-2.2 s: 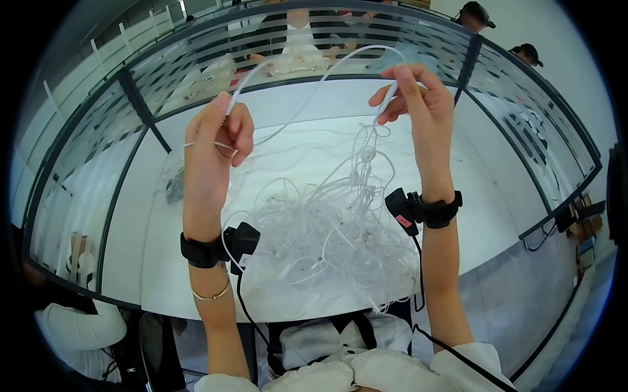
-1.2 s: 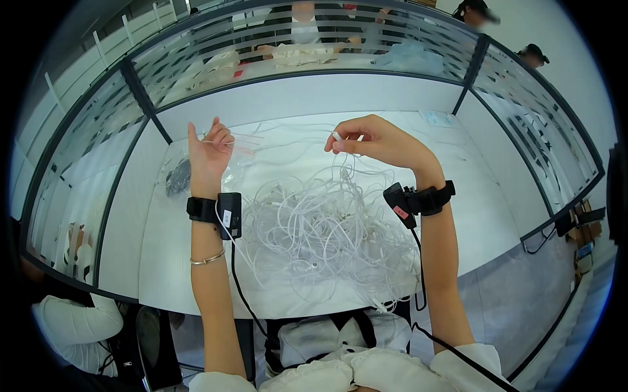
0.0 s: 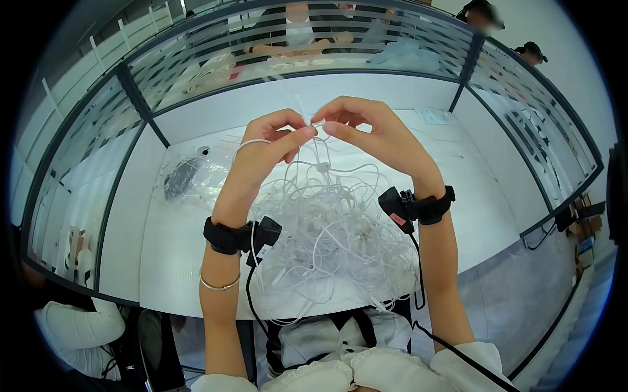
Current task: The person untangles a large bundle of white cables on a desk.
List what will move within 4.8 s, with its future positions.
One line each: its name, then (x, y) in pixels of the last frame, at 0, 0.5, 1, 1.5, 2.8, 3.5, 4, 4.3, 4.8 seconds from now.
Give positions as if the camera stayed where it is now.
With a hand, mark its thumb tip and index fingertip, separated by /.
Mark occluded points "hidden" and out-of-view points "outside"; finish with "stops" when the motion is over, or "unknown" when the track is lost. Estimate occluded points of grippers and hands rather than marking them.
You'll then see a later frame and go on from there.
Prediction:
white earphone cable: (314, 122) (278, 95) (267, 90) (274, 97) (239, 99) (273, 115) (279, 113) stops
left hand: (311, 131)/(307, 138) (296, 110)/(298, 107) (286, 102)/(282, 106) (290, 107)/(291, 110) (216, 85)/(223, 83) (259, 89)/(270, 95) (271, 96)/(278, 98) (267, 94)/(279, 101) (272, 100)/(282, 105)
right hand: (329, 128)/(321, 124) (345, 111)/(335, 110) (320, 157)/(315, 155) (324, 159)/(322, 154) (329, 161)/(323, 168) (326, 117)/(306, 118) (317, 133)/(315, 121) (318, 139)/(317, 129) (322, 141)/(322, 136)

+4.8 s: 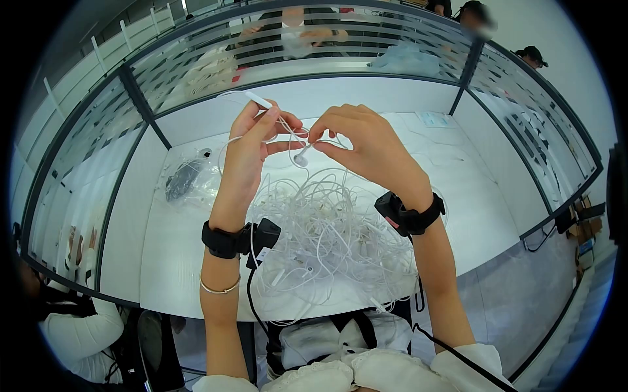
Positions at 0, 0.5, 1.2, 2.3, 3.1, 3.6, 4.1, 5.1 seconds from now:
white earphone cable: (283, 122) (283, 120) (279, 106) (241, 104) (194, 98) (167, 107) (184, 97) (215, 109)
left hand: (273, 105)/(283, 110) (274, 105)/(281, 110) (289, 110)/(295, 112) (231, 89)/(236, 88) (165, 93)/(177, 87) (118, 113)/(129, 99) (119, 110)/(129, 99) (210, 95)/(220, 96)
right hand: (323, 145)/(322, 141) (325, 126)/(323, 118) (340, 104)/(339, 108) (326, 144)/(316, 134) (316, 152)/(317, 154) (343, 123)/(332, 133) (353, 121)/(345, 129) (353, 103)/(354, 112)

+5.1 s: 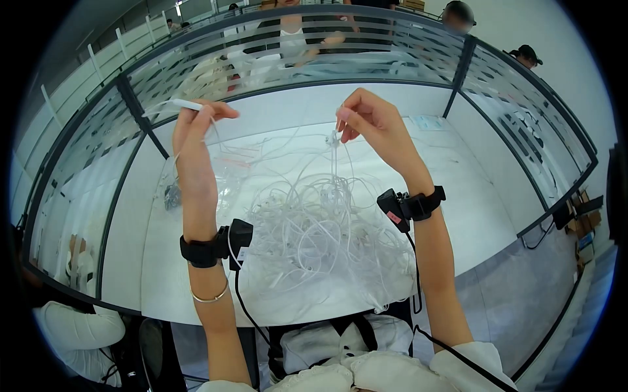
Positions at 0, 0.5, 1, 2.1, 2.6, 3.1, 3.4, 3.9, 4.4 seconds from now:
white earphone cable: (211, 120) (244, 118) (175, 121) (278, 88) (207, 125) (246, 96) (292, 79) (319, 96) (175, 118)
left hand: (206, 107)/(215, 107) (244, 109)/(252, 113) (151, 108)/(162, 102) (143, 113)/(157, 99) (166, 105)/(176, 100) (182, 113)/(191, 100) (149, 123)/(169, 120) (121, 138)/(129, 133) (79, 166)/(83, 154)
right hand: (343, 110)/(345, 119) (335, 154)/(339, 160) (341, 131)/(337, 141) (387, 76)/(374, 82) (333, 122)/(339, 132) (386, 87)/(381, 92) (477, 86)/(477, 103) (558, 118)/(558, 131) (523, 126)/(525, 139)

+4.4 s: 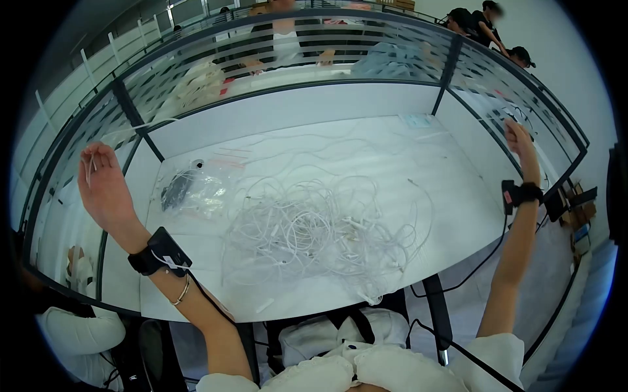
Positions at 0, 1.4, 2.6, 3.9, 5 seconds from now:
white earphone cable: (177, 120) (155, 185) (291, 133) (317, 160) (312, 160)
tangled bundle of white cables: (316, 235) (316, 235) (316, 235) (316, 235) (303, 256)
left hand: (81, 167)/(85, 155) (97, 142)/(119, 151) (172, 171)/(176, 169) (156, 197)/(151, 201) (278, 250)/(279, 214)
right hand: (509, 119)/(510, 132) (173, 205)/(157, 189) (491, 73)/(489, 80) (464, 161)/(463, 169) (303, 229)/(285, 199)

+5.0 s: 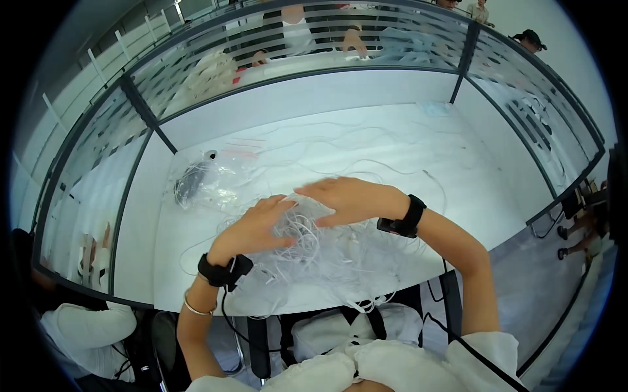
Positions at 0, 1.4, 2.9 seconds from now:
tangled bundle of white cables: (319, 250) (337, 241) (343, 234)
left hand: (293, 243)/(295, 206) (328, 215)/(341, 192) (225, 182)/(222, 174)
right hand: (320, 221)/(301, 190) (376, 290)/(334, 264) (299, 146)/(293, 141)

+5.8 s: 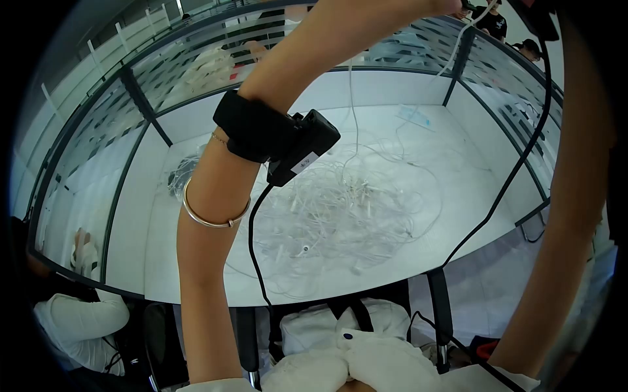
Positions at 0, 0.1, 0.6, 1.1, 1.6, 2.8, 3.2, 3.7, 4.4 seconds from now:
white earphone cable: (461, 34) (455, 44) (445, 48) (480, 103) (459, 115) (392, 85) (317, 70) (276, 69) (208, 77)
left hand: (482, 3)/outside (495, 12)/outside (463, 1)/(448, 2) (531, 52)/(524, 77) (524, 115)/(515, 126) (446, 63)/(408, 101) (361, 23)/(335, 73) unknown

